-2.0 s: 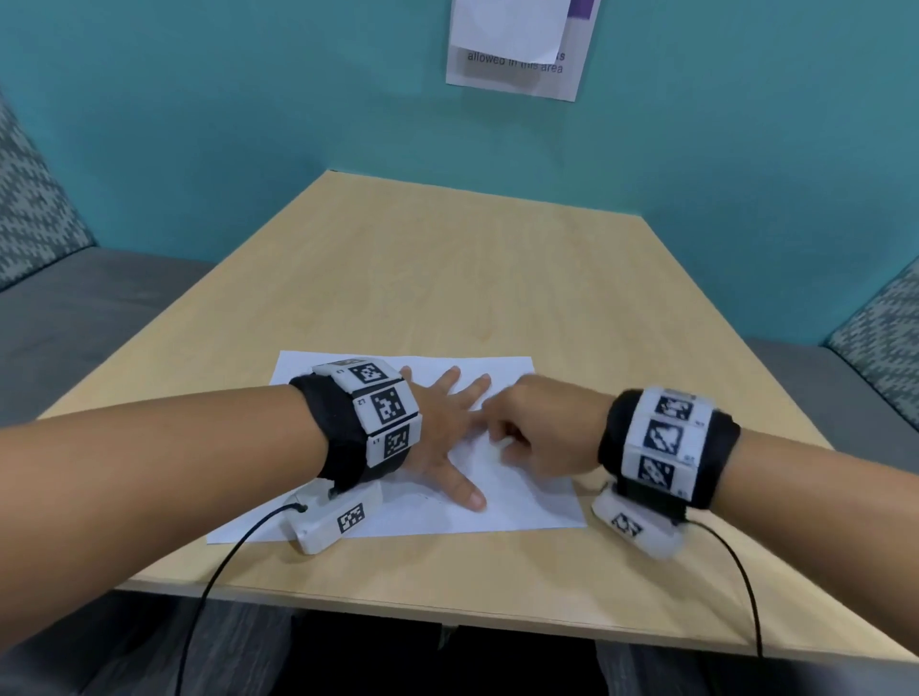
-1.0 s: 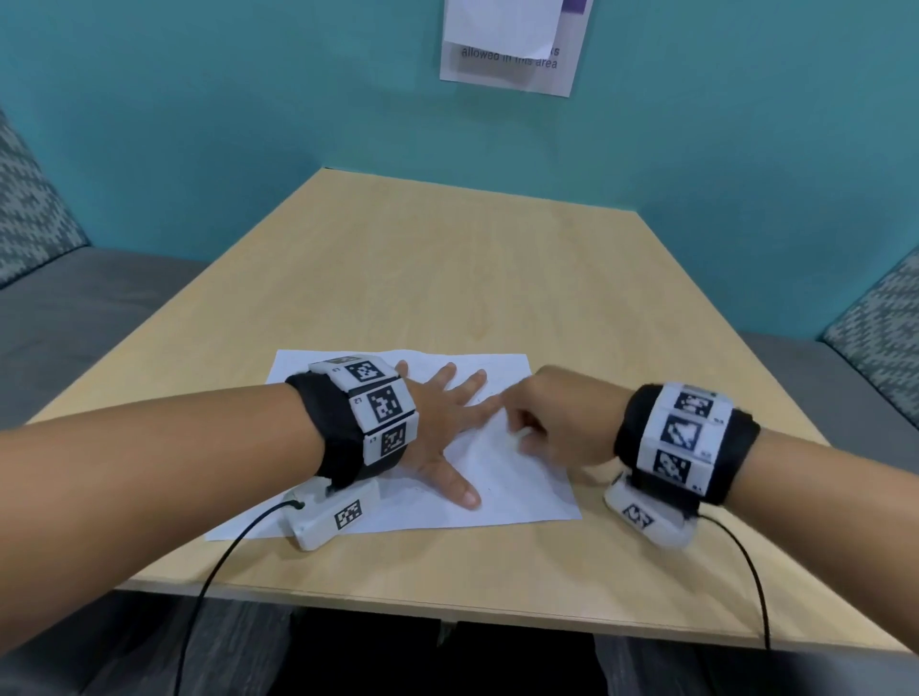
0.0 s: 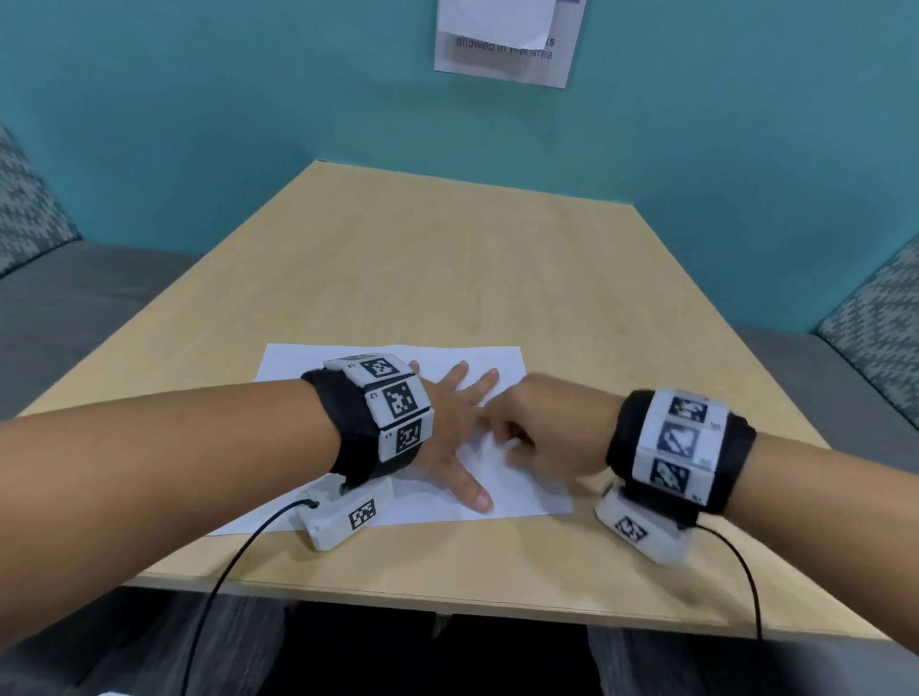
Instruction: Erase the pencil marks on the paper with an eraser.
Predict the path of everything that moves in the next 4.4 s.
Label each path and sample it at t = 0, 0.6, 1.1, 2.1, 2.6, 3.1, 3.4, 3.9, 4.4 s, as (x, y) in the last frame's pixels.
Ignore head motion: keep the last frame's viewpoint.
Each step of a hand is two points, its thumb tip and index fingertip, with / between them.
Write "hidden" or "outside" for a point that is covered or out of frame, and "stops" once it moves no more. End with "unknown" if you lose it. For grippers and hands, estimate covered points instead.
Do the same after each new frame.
small white eraser: hidden hidden hidden (533, 422) hidden hidden hidden hidden (527, 464)
left hand: (485, 509)/(517, 417) (486, 507)/(514, 418) (486, 509)/(523, 398) (482, 506)/(515, 390) (505, 504)/(528, 409) (508, 505)/(527, 436) (507, 505)/(531, 434) (506, 506)/(537, 408) (506, 507)/(545, 406)
right hand: (516, 449)/(515, 450) (510, 472)/(506, 469) (530, 422)/(530, 419) (533, 425)/(535, 417) (533, 449)/(530, 446) (529, 471)/(525, 468) (529, 472)/(525, 472) (542, 433)/(541, 430) (533, 463)/(534, 458)

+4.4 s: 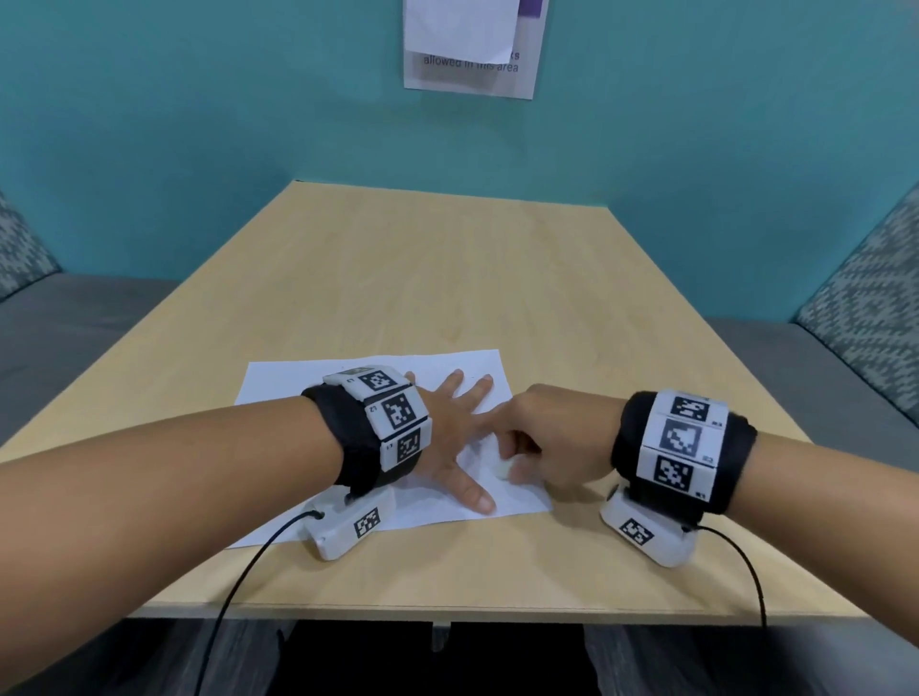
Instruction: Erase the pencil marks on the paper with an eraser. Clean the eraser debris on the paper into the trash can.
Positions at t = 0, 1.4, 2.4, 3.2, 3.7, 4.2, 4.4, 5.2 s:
white sheet of paper: (379, 442) (266, 555) outside outside outside outside outside outside
small white eraser: (504, 468) (552, 428) stops
left hand: (489, 513)/(524, 410) (27, 605)/outside outside outside outside outside outside outside
right hand: (513, 466)/(514, 462) (399, 682)/(384, 597) outside outside outside outside outside outside

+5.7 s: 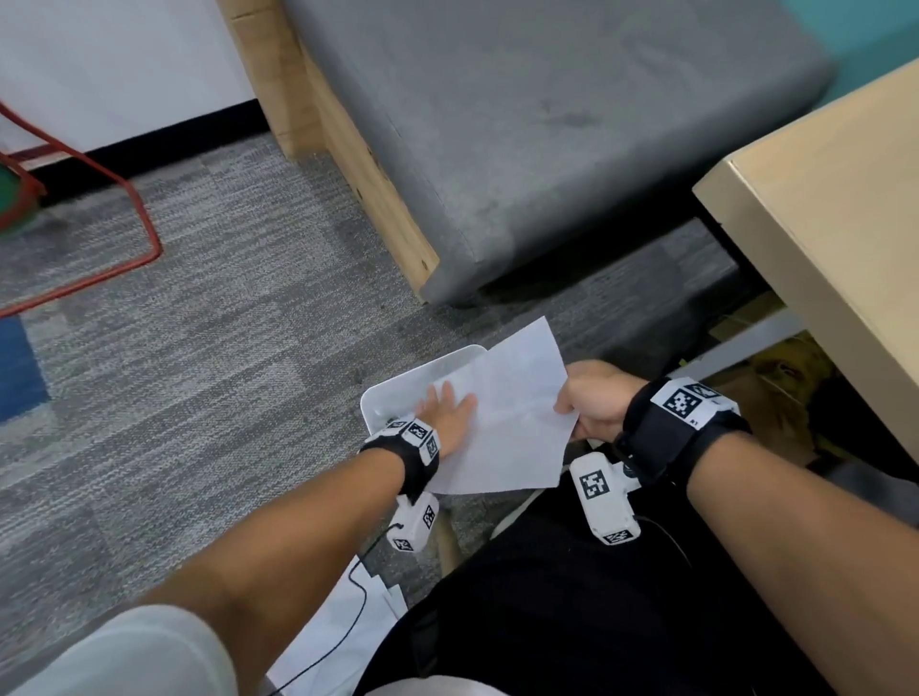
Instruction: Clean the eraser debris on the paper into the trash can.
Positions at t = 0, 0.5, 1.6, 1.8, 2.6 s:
white sheet of paper: (503, 413) (508, 407) (536, 464) (710, 544) outside
left hand: (470, 403)/(453, 385) (423, 457)/(422, 426) (419, 385)/(394, 340) (548, 411)/(509, 288) outside
right hand: (567, 412)/(533, 394) (585, 409)/(554, 395) (686, 499)/(606, 454) outside outside

